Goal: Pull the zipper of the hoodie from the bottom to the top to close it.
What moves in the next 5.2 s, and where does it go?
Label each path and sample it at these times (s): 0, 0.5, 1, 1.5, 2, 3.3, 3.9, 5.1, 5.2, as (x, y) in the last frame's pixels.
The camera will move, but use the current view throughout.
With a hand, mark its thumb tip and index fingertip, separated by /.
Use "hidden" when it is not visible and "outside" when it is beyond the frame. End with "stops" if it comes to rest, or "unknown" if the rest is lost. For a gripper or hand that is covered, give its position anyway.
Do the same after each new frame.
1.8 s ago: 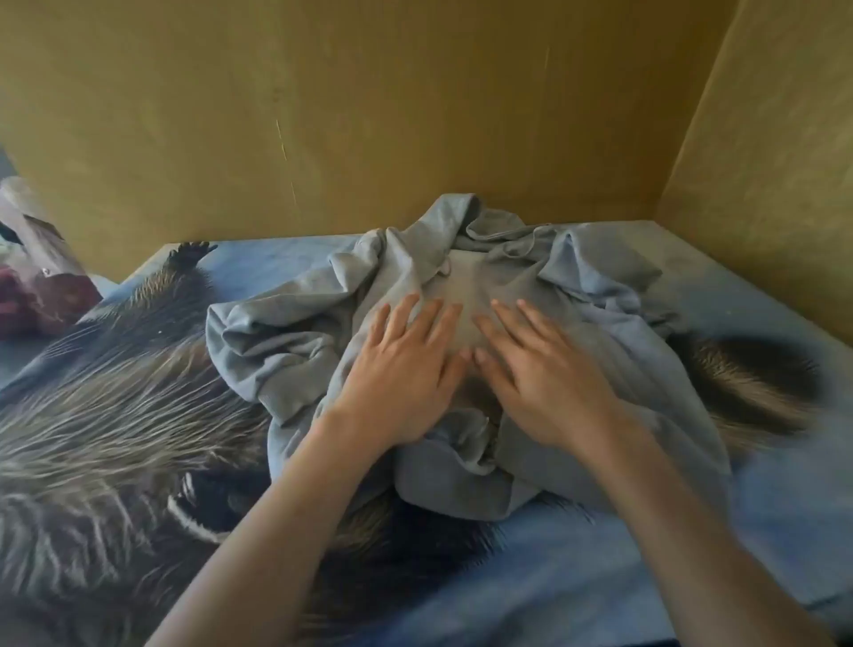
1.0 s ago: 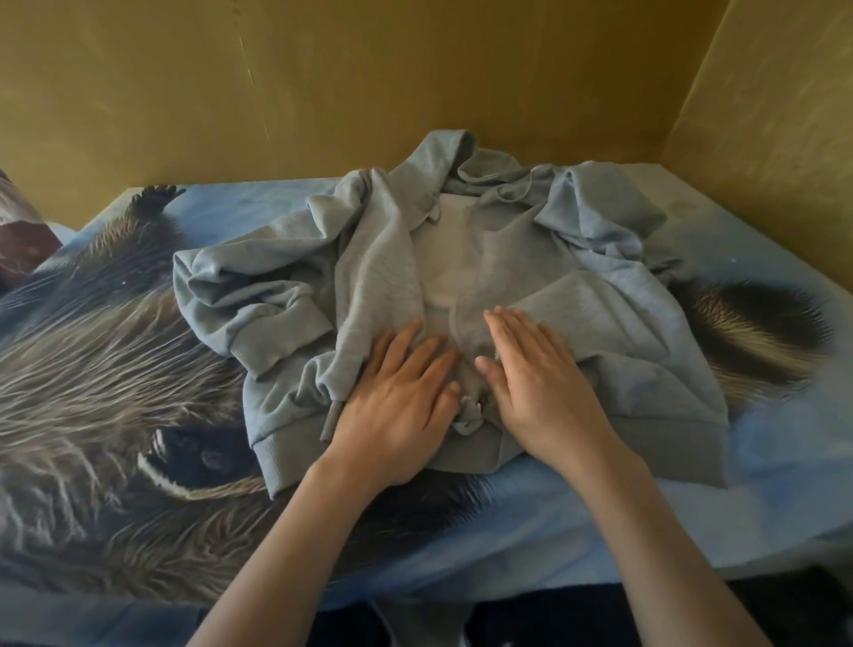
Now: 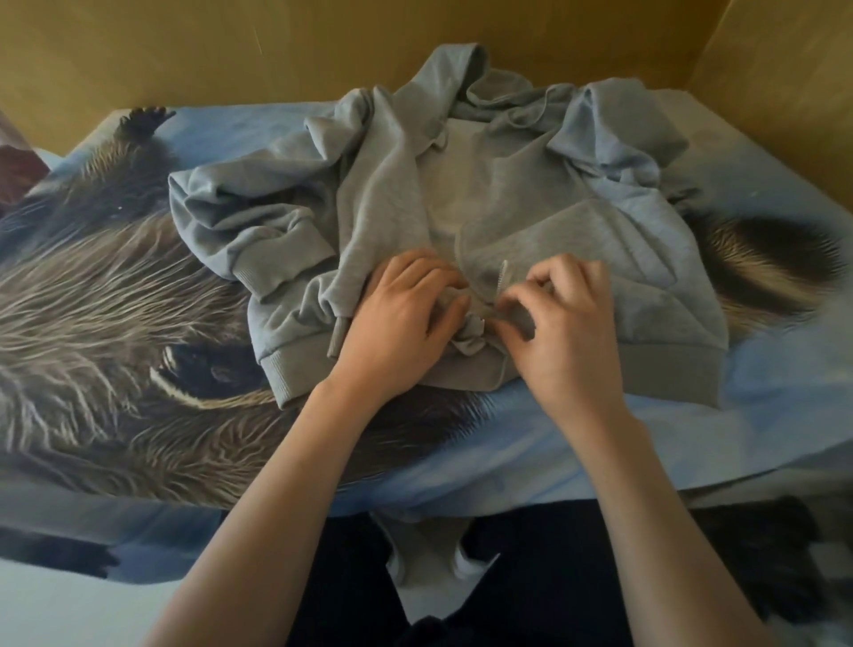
left hand: (461, 296)/(456, 288) (463, 332)/(465, 316) (474, 276)/(471, 265) (480, 299)/(483, 285) (485, 306)/(480, 295) (482, 312)/(482, 300) (480, 309)/(484, 297) (474, 289)/(464, 287) (480, 296)/(474, 288)
right hand: (497, 322)/(510, 309) (488, 343)/(496, 306) (490, 321)/(494, 307) (511, 300)/(513, 299) (527, 282)/(519, 304) (495, 330)/(499, 315) (482, 340)/(497, 308) (501, 318)/(504, 305) (502, 319)/(505, 306)

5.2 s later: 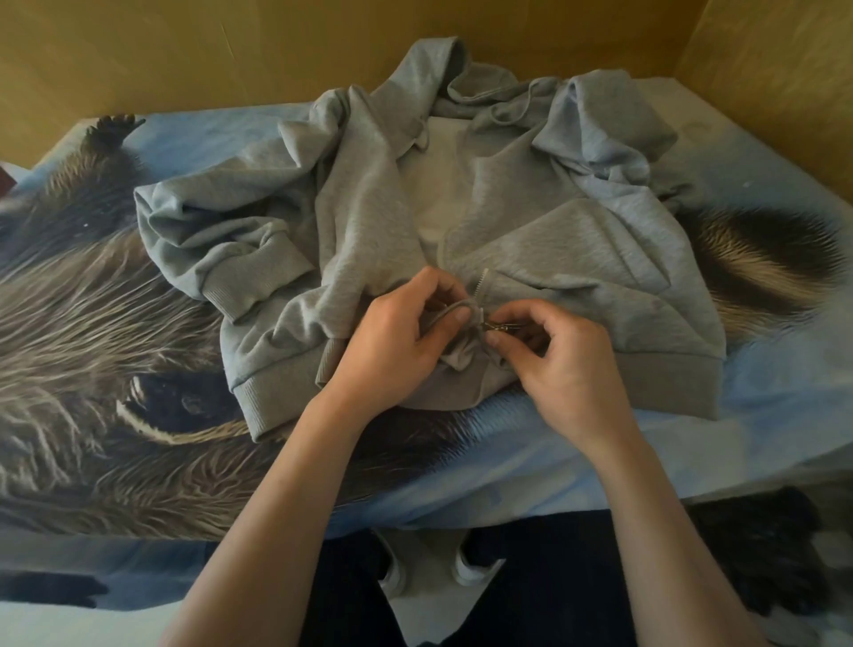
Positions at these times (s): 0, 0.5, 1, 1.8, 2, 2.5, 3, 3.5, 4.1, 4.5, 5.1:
left hand: (465, 311)/(459, 302) (474, 326)/(472, 315) (474, 334)/(477, 321) (458, 319)/(459, 310) (456, 312)/(455, 302) (451, 310)/(452, 301) (444, 298)/(447, 296) (448, 315)/(451, 305) (464, 373)/(448, 359) stops
right hand: (490, 334)/(493, 320) (496, 338)/(497, 327) (495, 343)/(491, 332) (464, 337)/(467, 325) (462, 330)/(467, 319) (456, 329)/(461, 318) (472, 288)/(471, 312) (472, 324)/(465, 311) (469, 322)/(467, 326) (465, 337)/(465, 332) (466, 317)/(466, 316)

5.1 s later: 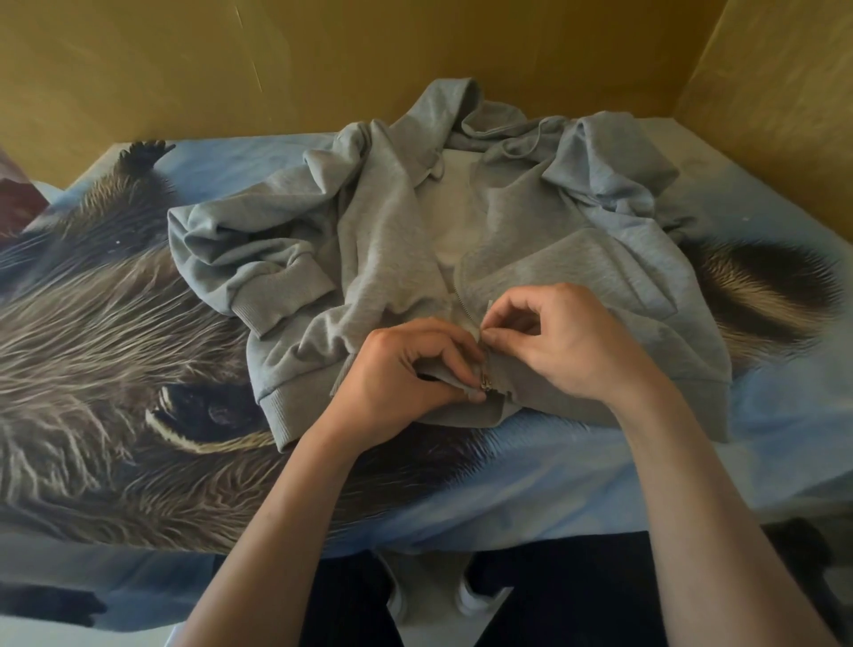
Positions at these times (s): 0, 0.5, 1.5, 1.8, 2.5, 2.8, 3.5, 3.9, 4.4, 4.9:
gray zip-up hoodie: (457, 264) (458, 264) (462, 264) (459, 264) (464, 269) (463, 272) (461, 278) stops
left hand: (482, 393)/(470, 378) (492, 414)/(474, 385) (483, 326)/(457, 340) (489, 323)/(455, 335) (511, 317)/(461, 329) (466, 244)/(464, 231) (505, 278)/(416, 244) (515, 291)/(411, 243) (516, 292)/(411, 244) (485, 192)/(466, 216)
right hand: (484, 337)/(485, 336) (486, 302)/(486, 303) (479, 287)/(482, 290) (483, 268)/(483, 271) (487, 226)/(489, 230) (484, 226)/(482, 229) (486, 241)/(488, 243) (481, 203)/(482, 207) (481, 180)/(482, 184) (477, 186)/(477, 187)

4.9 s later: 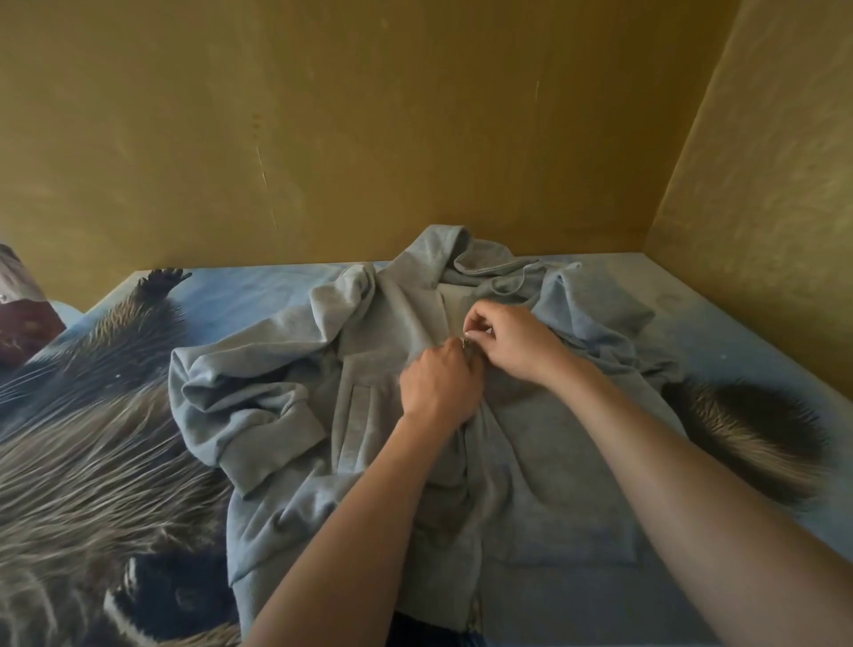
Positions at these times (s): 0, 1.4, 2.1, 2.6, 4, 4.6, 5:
gray zip-up hoodie: (456, 427) (456, 412) (453, 409) (452, 406) (455, 401) (449, 407) (450, 417)
left hand: (476, 341)/(458, 358) (468, 372)/(456, 386) (473, 322)/(430, 290) (482, 336)/(416, 312) (482, 337)/(414, 311) (456, 330)/(415, 318) (459, 336)/(424, 317)
right hand: (468, 332)/(468, 334) (465, 295)/(466, 298) (461, 304)/(464, 303) (460, 302)/(464, 303) (461, 261)/(460, 262) (467, 298)/(467, 290) (469, 328)/(473, 313)

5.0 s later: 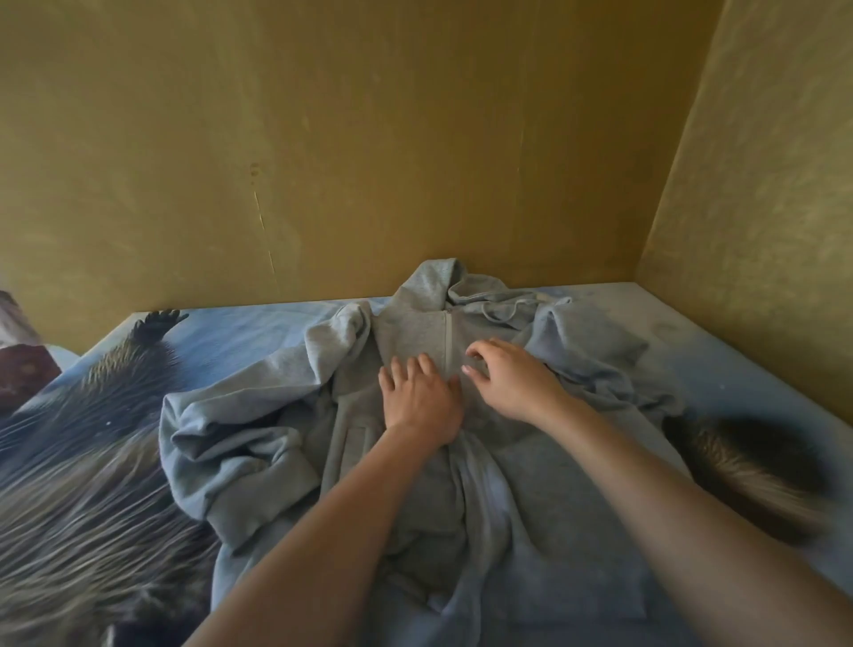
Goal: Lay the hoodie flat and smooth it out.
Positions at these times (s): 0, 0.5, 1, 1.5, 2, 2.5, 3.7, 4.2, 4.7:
gray zip-up hoodie: (449, 451) (449, 451) (439, 457) (457, 453) (469, 458) (472, 469) (470, 459) (460, 453) (459, 459)
left hand: (454, 373)/(419, 354) (561, 415)/(529, 381) (625, 455)/(597, 420) (655, 485)/(613, 415) (615, 464)/(577, 403) (454, 434)/(425, 386) (231, 469)/(220, 452) (111, 487)/(109, 464) (191, 453)/(172, 436)
right hand: (463, 364)/(468, 349) (570, 404)/(576, 384) (671, 429)/(683, 428) (702, 414)/(715, 418) (643, 393)/(651, 391) (466, 403)/(481, 397) (274, 494)/(288, 476) (244, 459)/(261, 432) (261, 458)/(279, 439)

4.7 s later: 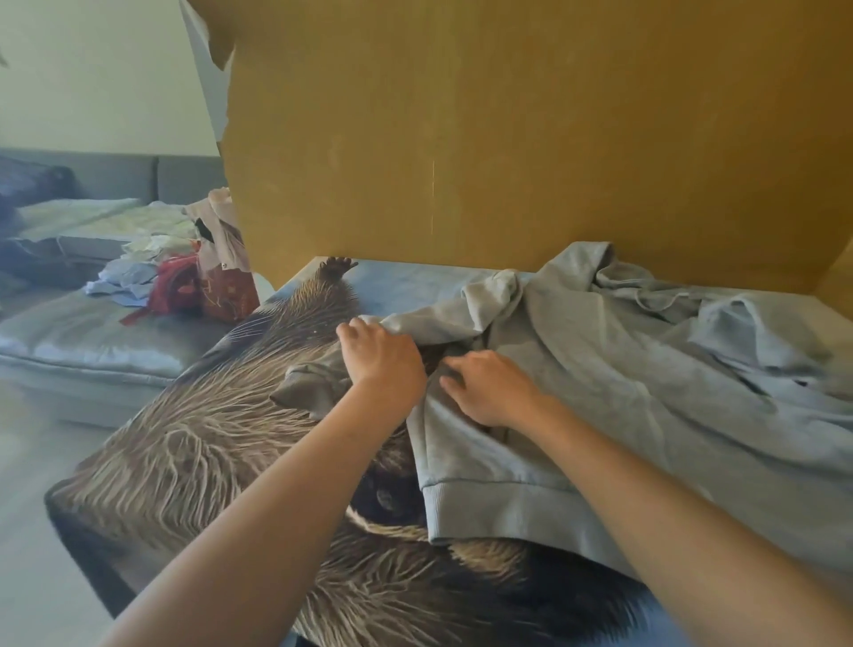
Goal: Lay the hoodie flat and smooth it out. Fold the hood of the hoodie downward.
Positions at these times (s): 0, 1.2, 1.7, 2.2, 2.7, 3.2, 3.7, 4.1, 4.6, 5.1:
gray zip-up hoodie: (613, 416) (588, 393) (581, 389) (580, 388) (571, 392) (571, 392) (570, 385) (570, 383) (571, 380) (582, 359)
left hand: (398, 357)/(380, 344) (466, 315)/(454, 289) (445, 312)/(406, 272) (441, 301)/(417, 269) (538, 295)/(518, 265) (575, 275)/(556, 248) (590, 263)/(556, 256) (593, 230)/(575, 257) (577, 244)/(560, 258) (574, 259)/(564, 245)
right hand: (443, 375)/(450, 367) (512, 335)/(515, 331) (488, 323)/(494, 312) (481, 318)/(485, 302) (558, 312)/(563, 295) (628, 285)/(628, 274) (613, 303)/(631, 304) (633, 294)/(644, 296) (653, 283)/(658, 284) (641, 212)/(643, 219)

